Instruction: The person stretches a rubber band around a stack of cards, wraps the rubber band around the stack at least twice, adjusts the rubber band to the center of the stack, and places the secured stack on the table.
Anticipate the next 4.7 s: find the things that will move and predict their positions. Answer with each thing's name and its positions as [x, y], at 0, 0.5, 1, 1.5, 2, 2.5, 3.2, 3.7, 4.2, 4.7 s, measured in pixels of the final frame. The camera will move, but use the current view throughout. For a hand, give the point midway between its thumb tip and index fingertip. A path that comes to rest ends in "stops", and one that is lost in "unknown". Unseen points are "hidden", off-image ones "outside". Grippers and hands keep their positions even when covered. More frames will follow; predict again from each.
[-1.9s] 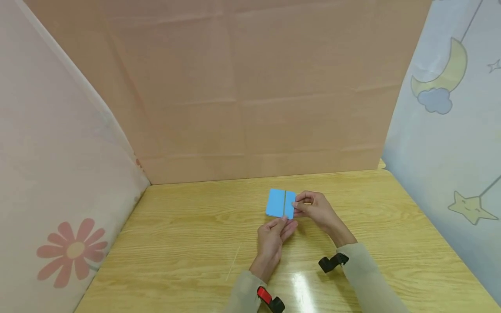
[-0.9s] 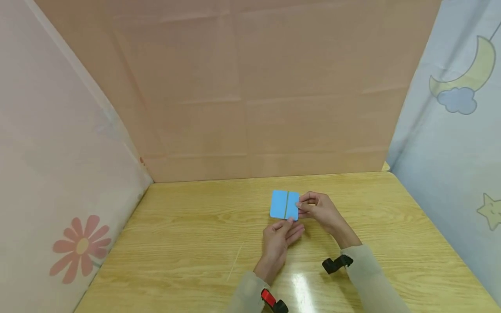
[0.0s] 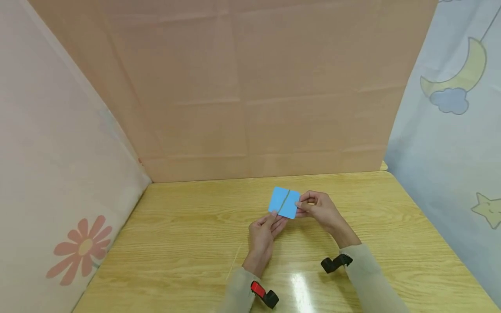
stack of blue cards: [284, 203] [287, 203] [284, 206] [282, 204] [284, 208] [281, 216] [280, 219] [279, 220] [281, 224] [282, 224]
yellow-brown rubber band: [284, 202] [286, 203] [283, 206] [283, 203] [284, 208] [281, 216] [281, 219] [279, 220] [282, 224] [282, 224]
left hand: [283, 214] [281, 212] [282, 217] [289, 219] [278, 214] [274, 214] [273, 218] [272, 220] [275, 222] [275, 222]
right hand: [301, 205] [303, 206] [301, 208] [299, 206] [300, 209] [296, 216] [297, 219] [296, 214] [292, 211] [289, 215]

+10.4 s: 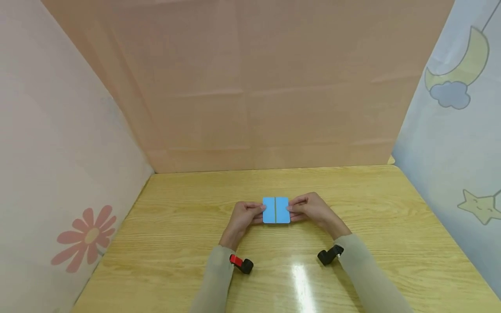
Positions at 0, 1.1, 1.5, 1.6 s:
stack of blue cards: [276, 210] [281, 201] stops
yellow-brown rubber band: [276, 210] [280, 201] stops

